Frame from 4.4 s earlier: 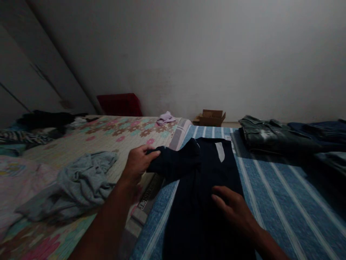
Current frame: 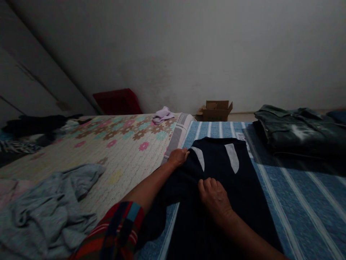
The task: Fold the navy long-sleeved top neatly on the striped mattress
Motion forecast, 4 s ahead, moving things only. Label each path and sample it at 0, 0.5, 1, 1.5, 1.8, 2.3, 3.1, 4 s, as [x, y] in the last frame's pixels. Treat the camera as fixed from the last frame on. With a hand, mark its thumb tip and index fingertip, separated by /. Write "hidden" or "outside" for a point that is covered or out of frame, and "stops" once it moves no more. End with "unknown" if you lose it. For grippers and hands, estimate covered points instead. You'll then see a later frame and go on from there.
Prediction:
navy long-sleeved top: [216, 194] [217, 193] [218, 194] [218, 194] [218, 193] [220, 194] [220, 197] [217, 215]
left hand: [189, 154]/[188, 155] [197, 165]/[198, 163] [195, 162]/[197, 156] [202, 172]/[198, 156] [198, 166]/[197, 153] [202, 169]/[200, 157] [166, 180]/[161, 175] [123, 234]/[129, 241]
right hand: [207, 188]/[201, 184] [205, 190]/[197, 181] [205, 190]/[200, 183] [206, 190]/[202, 184] [207, 190]/[202, 184] [207, 189]/[203, 186] [207, 191]/[203, 187] [159, 245]/[163, 215]

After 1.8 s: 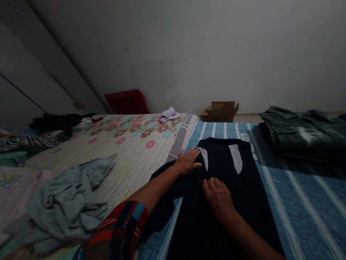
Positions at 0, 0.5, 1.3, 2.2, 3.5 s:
navy long-sleeved top: [221, 192] [222, 192] [221, 195] [217, 210] [225, 197]
left hand: [201, 165]/[201, 153] [205, 168]/[204, 156] [170, 176]/[166, 171] [132, 219]/[137, 226] [197, 163]/[202, 164]
right hand: [209, 188]/[205, 182] [209, 187]/[206, 184] [209, 189]/[206, 185] [163, 232]/[167, 206] outside/[332, 184]

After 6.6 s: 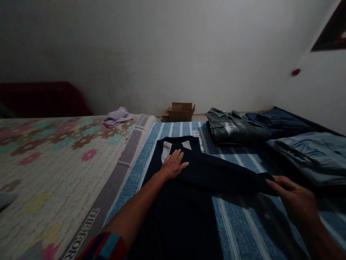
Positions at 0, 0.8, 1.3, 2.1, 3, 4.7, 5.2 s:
left hand: [188, 163]/[184, 153] [197, 164]/[196, 154] [220, 174]/[214, 162] [231, 175]/[224, 165] [240, 185]/[228, 167] [246, 187]/[242, 173] [249, 191]/[243, 174]

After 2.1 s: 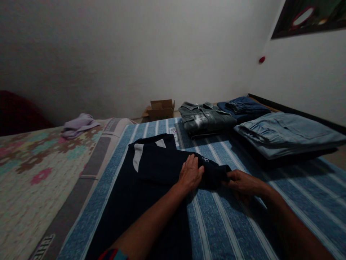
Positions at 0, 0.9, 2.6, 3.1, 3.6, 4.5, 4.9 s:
navy long-sleeved top: [154, 189] [154, 187] [154, 186] [155, 190] [156, 198] [162, 203] [157, 217]
left hand: [202, 168]/[197, 159] [211, 176]/[201, 160] [216, 177]/[214, 163] [219, 180]/[214, 164] [219, 181]/[215, 167] [191, 174]/[188, 163] [123, 209]/[131, 195]
right hand: [221, 184]/[225, 189] [226, 173]/[219, 160] [222, 164]/[225, 163] [230, 170]/[231, 155] [215, 190]/[216, 170] [218, 189]/[219, 170] [218, 187]/[220, 170]

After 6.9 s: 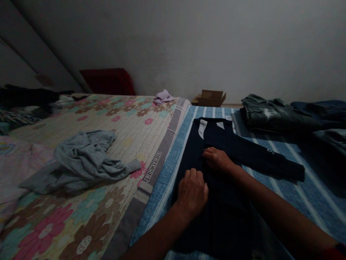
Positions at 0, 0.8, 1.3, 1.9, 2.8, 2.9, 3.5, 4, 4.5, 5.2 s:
left hand: [204, 185]/[202, 182] [194, 177]/[197, 181] [195, 177]/[196, 181] [198, 175]/[197, 183] [206, 185]/[204, 168] [207, 186]/[205, 169] [209, 188]/[207, 172] [205, 187]/[198, 170] [205, 189]/[199, 174] [201, 179]/[200, 176]
right hand: [207, 159]/[204, 160] [206, 161]/[205, 161] [206, 164]/[206, 163] [205, 162]/[205, 163] [208, 161]/[205, 161] [207, 160]/[205, 161] [203, 163]/[203, 160] [202, 164]/[202, 159] [202, 165]/[203, 161] [203, 165]/[201, 166]

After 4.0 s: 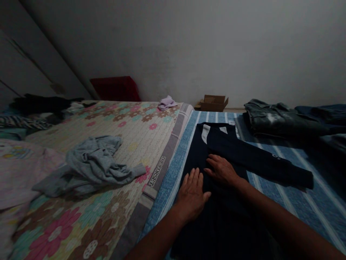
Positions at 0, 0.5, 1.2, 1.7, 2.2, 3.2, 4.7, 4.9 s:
left hand: [209, 192]/[202, 175] [209, 194]/[203, 179] [205, 184]/[204, 181] [195, 171]/[194, 178] [200, 168]/[197, 176] [196, 174]/[201, 171] [206, 181]/[202, 170] [202, 196]/[203, 183]
right hand: [206, 169]/[206, 164] [206, 169]/[207, 166] [207, 170]/[205, 171] [201, 169]/[198, 174] [201, 161]/[191, 169] [201, 188]/[198, 179] [209, 236]/[203, 238] [208, 233]/[201, 231]

